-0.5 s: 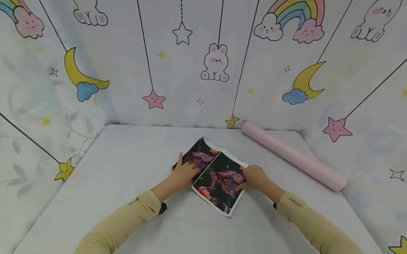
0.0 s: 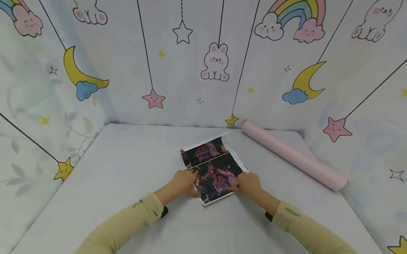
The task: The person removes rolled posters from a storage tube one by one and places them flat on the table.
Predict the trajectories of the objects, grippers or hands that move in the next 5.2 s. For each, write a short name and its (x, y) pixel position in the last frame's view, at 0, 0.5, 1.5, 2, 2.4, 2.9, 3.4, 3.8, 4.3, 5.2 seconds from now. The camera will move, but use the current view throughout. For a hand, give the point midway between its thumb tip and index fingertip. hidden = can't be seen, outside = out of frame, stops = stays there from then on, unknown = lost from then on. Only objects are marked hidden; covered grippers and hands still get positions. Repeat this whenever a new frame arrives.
right hand: (237, 190) (233, 204) (225, 160) (229, 155) (230, 154) unknown

